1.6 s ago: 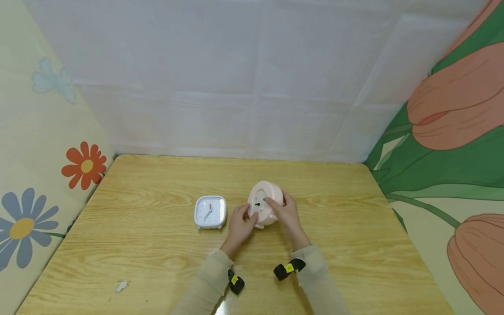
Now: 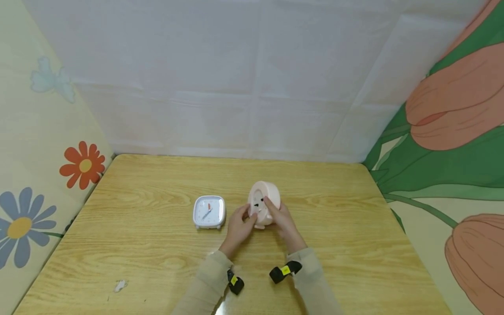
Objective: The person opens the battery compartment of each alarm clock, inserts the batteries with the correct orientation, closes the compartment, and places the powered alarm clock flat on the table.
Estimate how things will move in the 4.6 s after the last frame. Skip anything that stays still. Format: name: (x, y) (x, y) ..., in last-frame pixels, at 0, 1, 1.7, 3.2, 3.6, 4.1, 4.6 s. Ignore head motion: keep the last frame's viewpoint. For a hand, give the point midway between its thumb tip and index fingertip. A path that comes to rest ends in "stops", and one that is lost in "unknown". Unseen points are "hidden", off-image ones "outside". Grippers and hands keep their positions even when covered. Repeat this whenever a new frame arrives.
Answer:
left hand: (254, 210) (261, 206) (265, 199) (256, 201) (253, 202) (246, 199) (246, 201)

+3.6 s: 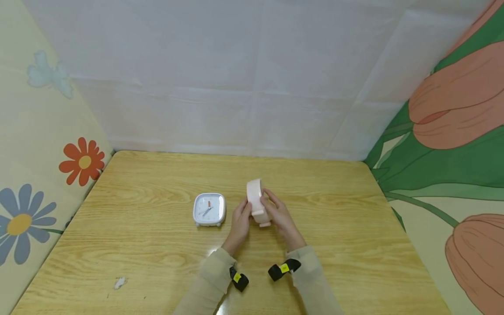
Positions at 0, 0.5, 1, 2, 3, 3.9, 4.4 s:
left hand: (253, 200) (247, 197) (246, 199) (246, 203) (245, 206) (248, 209) (249, 212)
right hand: (266, 195) (265, 197) (264, 197) (267, 201) (274, 205) (279, 204) (279, 204)

